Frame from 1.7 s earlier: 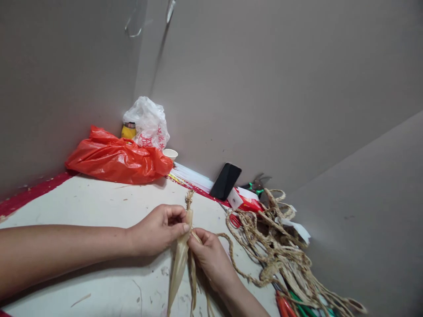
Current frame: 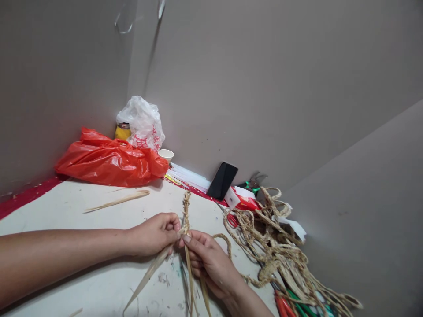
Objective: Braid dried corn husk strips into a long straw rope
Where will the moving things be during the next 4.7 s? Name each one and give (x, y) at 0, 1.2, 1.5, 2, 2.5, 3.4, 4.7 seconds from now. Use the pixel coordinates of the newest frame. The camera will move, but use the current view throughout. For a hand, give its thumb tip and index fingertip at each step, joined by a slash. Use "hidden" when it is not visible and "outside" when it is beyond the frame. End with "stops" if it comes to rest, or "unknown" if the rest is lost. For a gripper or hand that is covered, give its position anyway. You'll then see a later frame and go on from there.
wide dried corn husk strip: (152, 269) (133, 257) (135, 257) (137, 255) (142, 260) (144, 276) hidden
left hand: (187, 236)/(179, 233) (177, 238)/(181, 248) (176, 240)/(182, 251) (191, 238)/(180, 252) (185, 240)/(177, 249) (192, 242)/(185, 250) (180, 254)/(182, 262)
right hand: (184, 234)/(183, 246) (182, 237)/(184, 249) (184, 234)/(185, 250) (181, 238)/(181, 254) (187, 244)/(185, 258) (171, 279)/(181, 305) (180, 236)/(191, 260)

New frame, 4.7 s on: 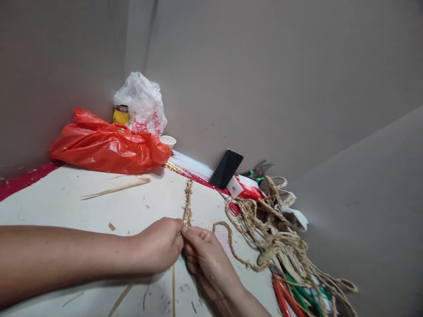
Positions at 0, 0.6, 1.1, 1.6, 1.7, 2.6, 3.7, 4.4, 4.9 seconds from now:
left hand: (181, 241)/(183, 250) (186, 225)/(185, 233) (186, 231)/(182, 243) (186, 232)/(181, 244) (187, 233)/(183, 248) (192, 234)/(186, 245) (184, 240)/(188, 238) (184, 234)/(186, 249) (186, 235)/(180, 245)
right hand: (181, 224)/(193, 248) (185, 227)/(184, 239) (182, 234)/(183, 247) (189, 235)/(190, 255) (187, 235)/(185, 256) (187, 226)/(186, 247) (185, 229)/(192, 245) (183, 237)/(185, 251) (188, 241)/(193, 262)

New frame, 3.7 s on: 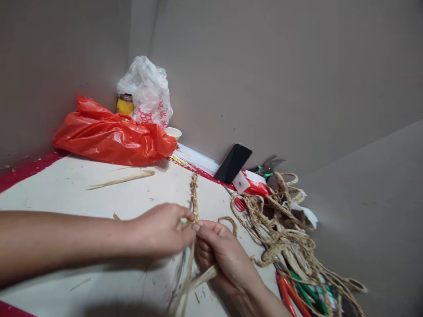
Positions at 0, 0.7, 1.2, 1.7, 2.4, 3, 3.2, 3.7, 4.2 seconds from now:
braided corn husk rope: (194, 203) (193, 206) (192, 206) (194, 204) (184, 203) (190, 207) (194, 205) (196, 204) (198, 201)
long split corn husk strip: (123, 180) (123, 180) (123, 180) (123, 180) (123, 180) (123, 180) (127, 186) (138, 206) (154, 233)
left hand: (190, 234)/(194, 232) (190, 228)/(191, 242) (191, 229)/(185, 239) (196, 230)/(187, 238) (192, 234)/(180, 238) (170, 220)/(160, 223) (150, 182)/(144, 183) (157, 175)/(153, 174) (194, 213)/(186, 208)
right hand: (191, 223)/(198, 239) (189, 231)/(190, 245) (193, 234)/(199, 256) (201, 243)/(211, 264) (183, 220)/(193, 239) (190, 222)/(203, 239) (196, 221)/(207, 238) (197, 221)/(209, 240) (199, 215)/(205, 237)

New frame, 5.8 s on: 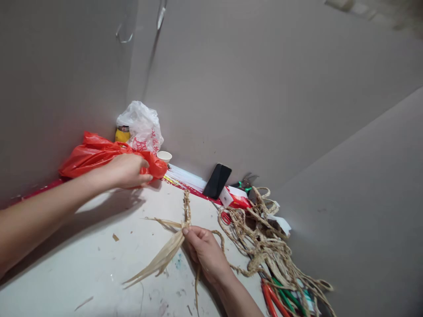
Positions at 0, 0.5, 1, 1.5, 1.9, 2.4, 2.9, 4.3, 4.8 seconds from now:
long split corn husk strip: (161, 256) (155, 245) (160, 250) (165, 258) (162, 252) (161, 256) (160, 258) (174, 268) (176, 270)
left hand: (156, 175)/(147, 174) (184, 227)/(177, 226) (184, 228)/(177, 228) (187, 220)/(181, 221) (149, 169)/(143, 168) (183, 228)/(181, 233) (181, 226)/(180, 228) (172, 231)/(179, 239) (174, 232)/(176, 243)
right hand: (183, 227)/(188, 242) (186, 225)/(184, 237) (186, 224)/(188, 237) (182, 226)/(185, 240) (183, 225)/(187, 239) (181, 226)/(185, 241) (182, 229)/(186, 243) (180, 234)/(183, 251) (180, 234)/(174, 249)

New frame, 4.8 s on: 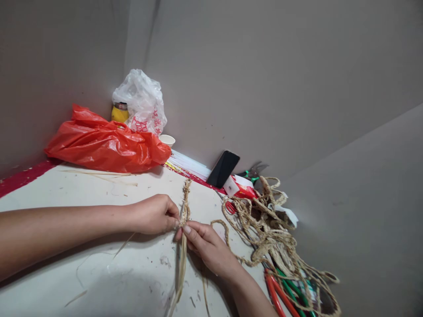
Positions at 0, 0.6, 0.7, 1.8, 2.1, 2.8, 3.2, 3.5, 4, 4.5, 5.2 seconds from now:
left hand: (177, 224)/(180, 236) (177, 226)/(176, 235) (178, 228)/(176, 234) (176, 230)/(173, 234) (176, 228)/(173, 234) (181, 248)/(183, 239) (182, 223)/(179, 229) (185, 231)/(181, 243) (181, 234)/(175, 245) (180, 235)/(174, 245) (183, 242)/(180, 250)
right hand: (184, 225)/(177, 241) (183, 227)/(179, 245) (182, 227)/(180, 245) (176, 227)/(181, 246) (178, 229)/(188, 247) (179, 224)/(188, 248) (182, 228)/(186, 241) (182, 231)/(181, 243) (179, 237)/(182, 253) (183, 240)/(185, 258) (169, 280)/(181, 306)

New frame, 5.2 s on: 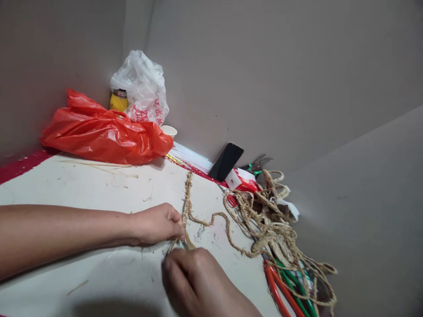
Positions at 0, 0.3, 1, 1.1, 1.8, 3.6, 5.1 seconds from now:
left hand: (186, 234)/(182, 242) (192, 230)/(187, 239) (178, 226)/(172, 236) (176, 225)/(170, 237) (182, 268)/(181, 271) (187, 235)/(180, 242) unknown
right hand: (172, 272)/(184, 297) (192, 216)/(188, 231) (182, 223)/(189, 243) (181, 223)/(184, 244) (182, 225)/(184, 239) unknown

